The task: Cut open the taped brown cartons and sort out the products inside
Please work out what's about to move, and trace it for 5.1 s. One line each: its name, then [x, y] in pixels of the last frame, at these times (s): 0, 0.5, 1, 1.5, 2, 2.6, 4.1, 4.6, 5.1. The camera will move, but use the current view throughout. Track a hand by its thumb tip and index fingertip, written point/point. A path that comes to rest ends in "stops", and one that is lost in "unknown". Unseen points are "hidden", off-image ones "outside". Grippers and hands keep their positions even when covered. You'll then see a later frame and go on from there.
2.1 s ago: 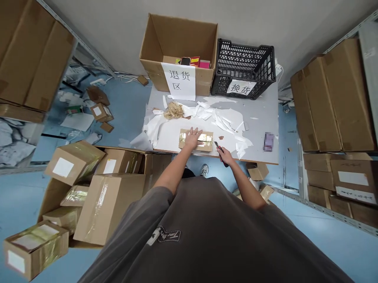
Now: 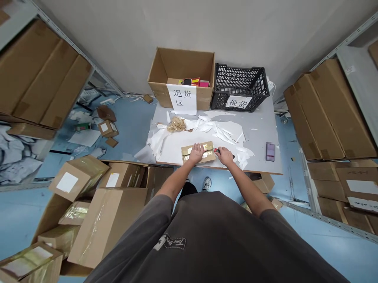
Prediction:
small taped brown carton: [198, 153] [199, 154] [201, 153] [201, 152] [201, 148] [202, 144] [202, 145] [202, 146] [193, 145]
red and black utility knife: [218, 152] [223, 156] [215, 140] [216, 158] [212, 157] [220, 155] [216, 155] [224, 157] [213, 145]
left hand: [204, 153]/[203, 146] [206, 153]/[203, 147] [198, 165]/[194, 156] [203, 163]/[194, 149] [193, 155]/[194, 156] [196, 153]/[198, 154] [203, 155]/[195, 138] [204, 155]/[194, 139] [203, 160]/[205, 150]
right hand: [217, 153]/[218, 152] [217, 155]/[221, 157] [207, 141]/[213, 141] [213, 155]/[211, 153] [208, 154]/[206, 152] [216, 154]/[213, 148] [200, 149]/[204, 147] [214, 155]/[219, 154] [204, 148]/[211, 144]

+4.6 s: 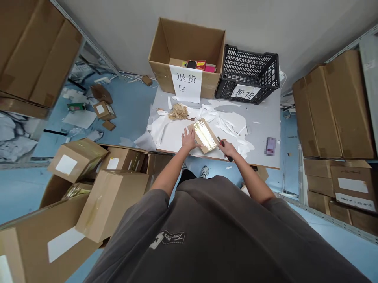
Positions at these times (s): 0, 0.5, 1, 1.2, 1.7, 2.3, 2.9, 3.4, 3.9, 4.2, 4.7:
small taped brown carton: [203, 136] [194, 135] [193, 136] [194, 137] [193, 137] [193, 142] stops
red and black utility knife: [224, 149] [214, 136] [216, 152] [218, 154] [217, 155] [222, 155] [215, 146] [215, 143] [235, 140] [214, 145] [207, 125]
left hand: [205, 145]/[195, 128] [203, 150]/[205, 140] [196, 151]/[201, 141] [195, 151]/[201, 141] [195, 150]/[201, 139] [203, 145]/[200, 131] [201, 143]/[200, 134] [200, 143]/[199, 134] [199, 142]/[197, 134] [200, 143]/[198, 134] [193, 152]/[187, 146]
right hand: [215, 147]/[220, 146] [205, 139]/[212, 134] [209, 145]/[212, 149] [209, 146]/[212, 150] [206, 147]/[210, 151] [217, 148]/[219, 153] [213, 146]/[214, 144] [212, 144]/[213, 142] [231, 139]/[229, 140] [209, 145]/[213, 145] [200, 126]/[206, 125]

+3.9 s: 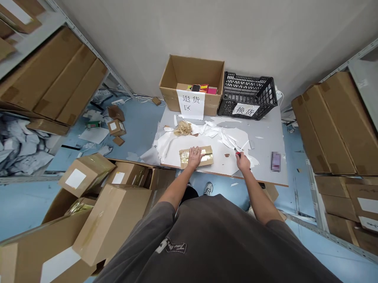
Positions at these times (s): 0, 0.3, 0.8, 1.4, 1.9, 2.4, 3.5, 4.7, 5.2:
red and black utility knife: [238, 154] [217, 159] [209, 140] [213, 157] [214, 149] [216, 154] [220, 178] [218, 163] [238, 160]
left hand: [202, 157]/[201, 149] [204, 157]/[202, 148] [196, 167]/[190, 160] [192, 165]/[199, 162] [206, 170]/[204, 159] [201, 170]/[203, 159] [199, 172]/[203, 160] [201, 159]/[202, 150] [202, 160]/[202, 152]
right hand: [234, 153]/[232, 154] [212, 159]/[216, 159] [204, 141]/[209, 140] [206, 160]/[213, 158] [207, 152]/[214, 149] [208, 153]/[215, 151] [208, 171]/[214, 174] [214, 164]/[215, 162] [237, 156]/[238, 160]

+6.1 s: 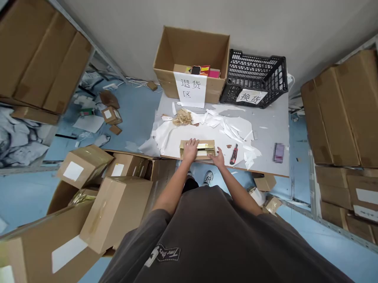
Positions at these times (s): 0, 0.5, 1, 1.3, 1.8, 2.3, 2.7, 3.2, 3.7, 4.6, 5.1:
small taped brown carton: [197, 149] [184, 142] [185, 143] [186, 145] [188, 144] [189, 144] [190, 144] [187, 141] [181, 137] [176, 136] [176, 136]
green and white product box: hidden [188, 143] [188, 143] [188, 143] [188, 143] [188, 143] [188, 143] [186, 135] [177, 130] [216, 134] [218, 143]
left hand: [195, 148]/[198, 141] [170, 146]/[164, 138] [182, 148]/[182, 151] [185, 163]/[181, 155] [191, 161]/[190, 157] [191, 162]/[189, 162] [192, 160]/[191, 160] [188, 156]/[187, 157] [181, 154]/[181, 155] [212, 143]/[211, 131] [216, 149]/[214, 135]
right hand: [208, 154]/[216, 147] [191, 130]/[197, 123] [193, 142]/[199, 128] [199, 143]/[206, 134] [196, 144]/[190, 140] [188, 145]/[181, 139] [186, 132]/[182, 123] [183, 147]/[184, 135] [177, 142]/[178, 129] [221, 141]/[220, 124] [216, 147]/[218, 138]

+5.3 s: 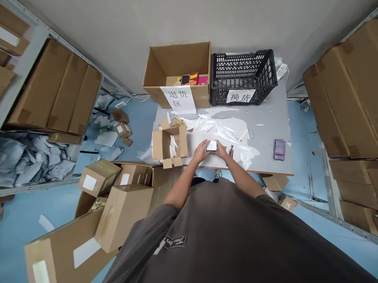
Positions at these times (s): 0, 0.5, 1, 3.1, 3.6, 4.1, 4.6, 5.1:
pink bottle: hidden hidden hidden [212, 134] [217, 126] [223, 128] [223, 132] [222, 131]
left hand: [208, 153]/[210, 142] [207, 139]/[205, 134] [206, 143]/[210, 139] [214, 150]/[207, 129] [221, 142]/[211, 124] [227, 145]/[215, 124] [227, 147]/[216, 120] [227, 152]/[215, 123]
right hand: [209, 151]/[212, 143] [209, 152]/[211, 144] [209, 153]/[211, 142] [215, 132]/[218, 126] [222, 135]/[217, 114] [227, 139]/[224, 118] [227, 144]/[226, 120] [222, 146]/[223, 121]

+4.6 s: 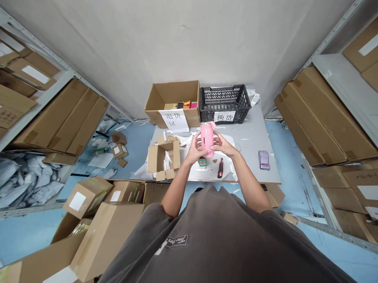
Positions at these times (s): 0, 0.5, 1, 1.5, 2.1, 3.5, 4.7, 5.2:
pink bottle: [207, 140] [206, 139] [204, 139] [205, 140] [204, 141] [195, 145] [200, 153] [199, 157]
left hand: [211, 151]/[201, 131] [211, 155]/[200, 133] [211, 155]/[197, 132] [211, 155]/[198, 132] [209, 155]/[197, 133] [193, 144]/[198, 140] [200, 157]/[203, 153] [196, 154]/[197, 150]
right hand: [210, 149]/[210, 131] [206, 150]/[208, 132] [205, 150]/[209, 131] [205, 150]/[207, 133] [205, 152]/[207, 134] [201, 159]/[202, 149] [203, 158]/[205, 153] [203, 159]/[205, 151]

